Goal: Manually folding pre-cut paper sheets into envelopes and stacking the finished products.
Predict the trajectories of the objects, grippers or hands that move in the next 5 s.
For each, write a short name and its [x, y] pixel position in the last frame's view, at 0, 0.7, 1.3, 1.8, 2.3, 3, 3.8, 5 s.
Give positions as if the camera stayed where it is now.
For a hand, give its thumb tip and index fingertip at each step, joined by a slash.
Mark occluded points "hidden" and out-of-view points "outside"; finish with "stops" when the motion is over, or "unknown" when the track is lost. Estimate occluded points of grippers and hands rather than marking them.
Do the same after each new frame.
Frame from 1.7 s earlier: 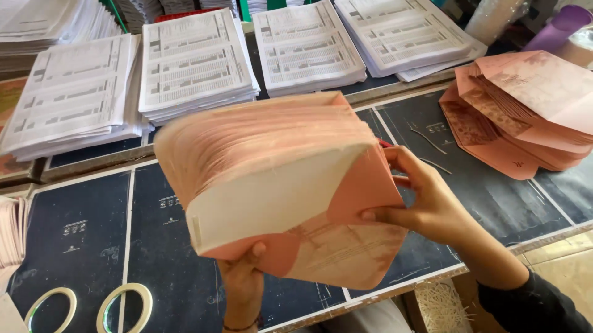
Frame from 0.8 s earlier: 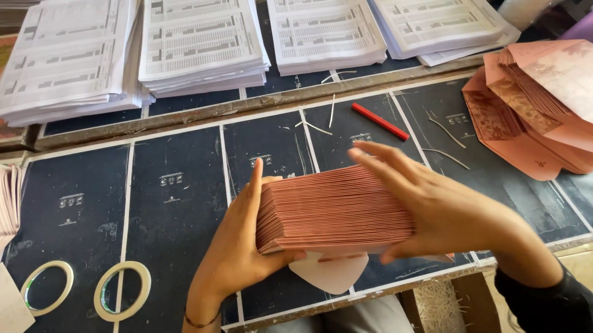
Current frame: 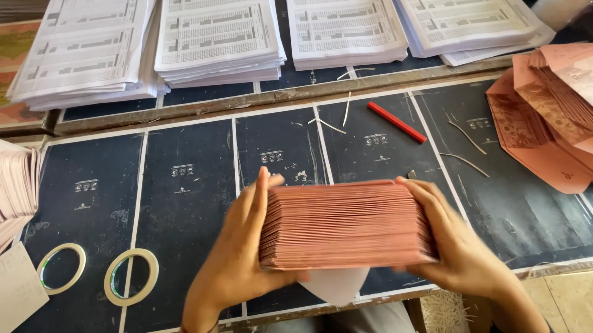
stack of pink and white envelope blanks: [345, 231] [353, 229] [326, 251] [362, 230] [353, 239] [334, 238] [352, 240] [346, 242]
left hand: [311, 273]/[263, 171] [327, 279]/[282, 175] [312, 295]/[275, 187] [313, 269]/[285, 208] [315, 251]/[301, 217] [257, 226]/[250, 208] [328, 176]/[322, 169] [310, 190]/[306, 185]
right hand: [402, 266]/[406, 178] [413, 286]/[413, 166] unknown

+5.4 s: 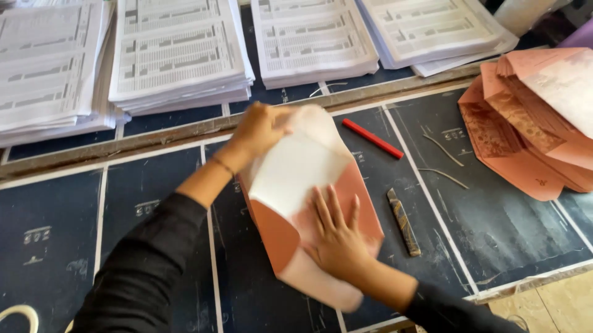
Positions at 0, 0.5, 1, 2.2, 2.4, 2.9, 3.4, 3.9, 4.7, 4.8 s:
stack of pink and white envelope blanks: [310, 203] [301, 161] [299, 158] [291, 157] [298, 170] [300, 178] [296, 182] [296, 191] [301, 198] [301, 200]
red stick tool: [372, 139] [372, 139] [369, 137] [306, 106] [315, 143] [315, 170] [323, 140] [315, 108] [254, 128] [262, 144]
left hand: [293, 134]/[300, 115] [289, 123]/[281, 115] [323, 161]/[298, 138] [323, 169]/[303, 146] [321, 191]/[306, 165] [313, 205]/[305, 178] [326, 214]/[305, 187] [331, 225]/[307, 197] [337, 243]/[310, 214] [339, 250]/[314, 220]
right hand: [301, 245]/[309, 202] [282, 199]/[298, 162] [371, 137]/[380, 126] [315, 116]/[315, 114] [320, 155]/[317, 142] [322, 183]/[317, 166] [325, 161]/[323, 142] [320, 129]/[317, 115] [272, 132]/[260, 123] [290, 152]/[260, 137]

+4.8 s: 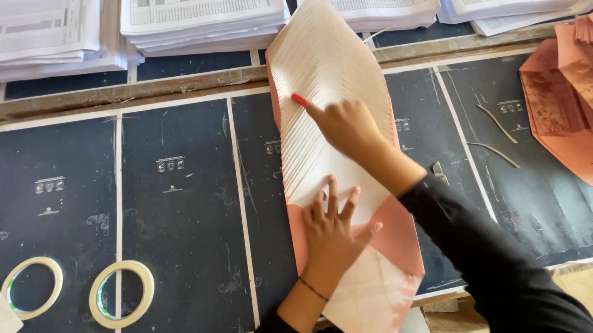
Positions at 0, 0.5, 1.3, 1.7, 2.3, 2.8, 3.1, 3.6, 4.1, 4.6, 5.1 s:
stack of pink and white envelope blanks: [343, 166] [351, 177] [355, 181] [350, 174] [347, 173] [350, 182] [351, 190] [351, 196] [352, 190] [353, 193] [354, 206]
red stick tool: [301, 101] [321, 85] [360, 65] [351, 143] [349, 151] [303, 88] [324, 138] [310, 97] [335, 73] [356, 224] [393, 225]
left hand: [381, 222]/[355, 189] [391, 242]/[365, 207] [395, 250]/[368, 216] [397, 258]/[366, 225] [396, 261]/[365, 230] [399, 268]/[368, 230] [400, 277]/[370, 237] [403, 277]/[373, 240] [403, 278]/[373, 243] [391, 280]/[373, 242] [403, 288]/[378, 256]
right hand: [329, 112]/[298, 91] [332, 98]/[322, 81] [365, 72]/[371, 81] [366, 160]/[357, 137] [364, 169]/[352, 145] [326, 94]/[304, 82] [344, 150]/[324, 130] [324, 108]/[313, 93] [342, 86]/[339, 73] [387, 248]/[375, 225] [409, 262]/[408, 236]

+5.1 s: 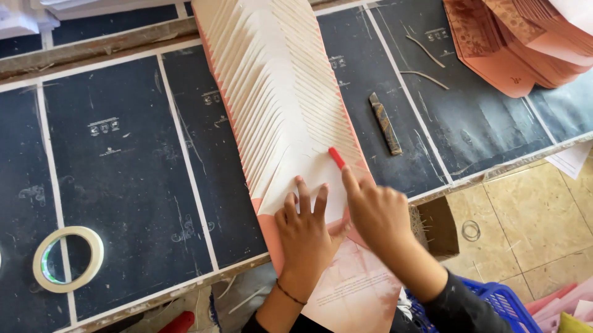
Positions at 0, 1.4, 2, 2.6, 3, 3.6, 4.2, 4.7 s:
stack of pink and white envelope blanks: [296, 143] [313, 163] [303, 162] [301, 159] [307, 164] [305, 160] [303, 158] [303, 165]
red stick tool: [338, 159] [276, 159] [340, 159] [302, 150] [308, 178] [330, 165] [286, 122] [273, 109]
left hand: [351, 214]/[324, 186] [365, 241]/[335, 215] [367, 247]/[339, 212] [369, 251]/[341, 212] [370, 253]/[340, 216] [368, 248]/[340, 209] [365, 248]/[340, 208] [369, 243]/[338, 209]
right hand: [356, 191]/[352, 167] [312, 176]/[283, 157] [365, 192]/[352, 176] [330, 174]/[322, 168] [341, 201]/[328, 193] [353, 190]/[352, 186] [296, 130]/[296, 121] [301, 113]/[300, 118]

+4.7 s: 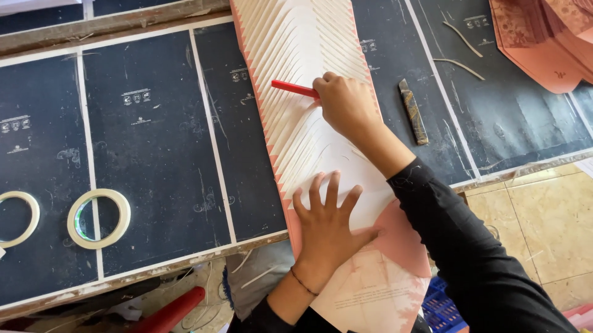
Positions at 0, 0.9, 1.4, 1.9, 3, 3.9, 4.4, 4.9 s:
stack of pink and white envelope blanks: [324, 148] [321, 144] [324, 139] [320, 111] stops
red stick tool: [298, 90] [372, 160] [459, 89] stops
worn dark utility knife: [413, 112] [413, 112] [398, 96] [383, 187] [355, 18] hidden hidden hidden
bunch of white tape backing strips: hidden hidden hidden hidden [337, 38] [324, 43] outside outside
left hand: [387, 228]/[358, 191] [384, 231]/[357, 187] [380, 224]/[354, 165] [381, 219]/[354, 160] [354, 201]/[351, 165] [335, 192]/[330, 104] [335, 190]/[333, 100] [337, 191]/[333, 99]
right hand: [327, 95]/[325, 100] [408, 168]/[394, 161] [405, 106]/[401, 86] [386, 201]/[386, 178] [358, 32]/[359, 26] [337, 50]/[341, 38] outside outside

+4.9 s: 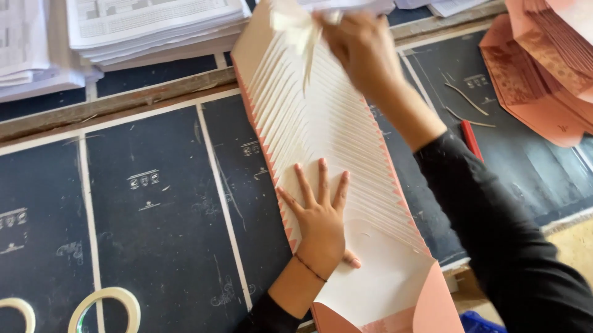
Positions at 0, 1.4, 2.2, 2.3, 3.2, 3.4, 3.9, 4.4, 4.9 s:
bunch of white tape backing strips: [301, 32] [305, 211] [320, 65] [312, 122] [297, 214] [295, 215] [340, 137] [331, 284] [285, 197]
left hand: [361, 267]/[348, 171] [350, 249]/[355, 225] [360, 257]/[362, 242] [362, 271]/[360, 248] [367, 297]/[362, 268] [367, 296]/[362, 268] [360, 286]/[360, 267] [377, 331]/[372, 301] [376, 330]/[371, 294]
right hand: [338, 42]/[334, 45] [326, 211]/[303, 196] [339, 79]/[324, 60] [342, 126]/[321, 112] [307, 209]/[289, 199] [307, 209]/[288, 198] [358, 143]/[341, 126] [347, 287]/[324, 269] [311, 191]/[298, 176]

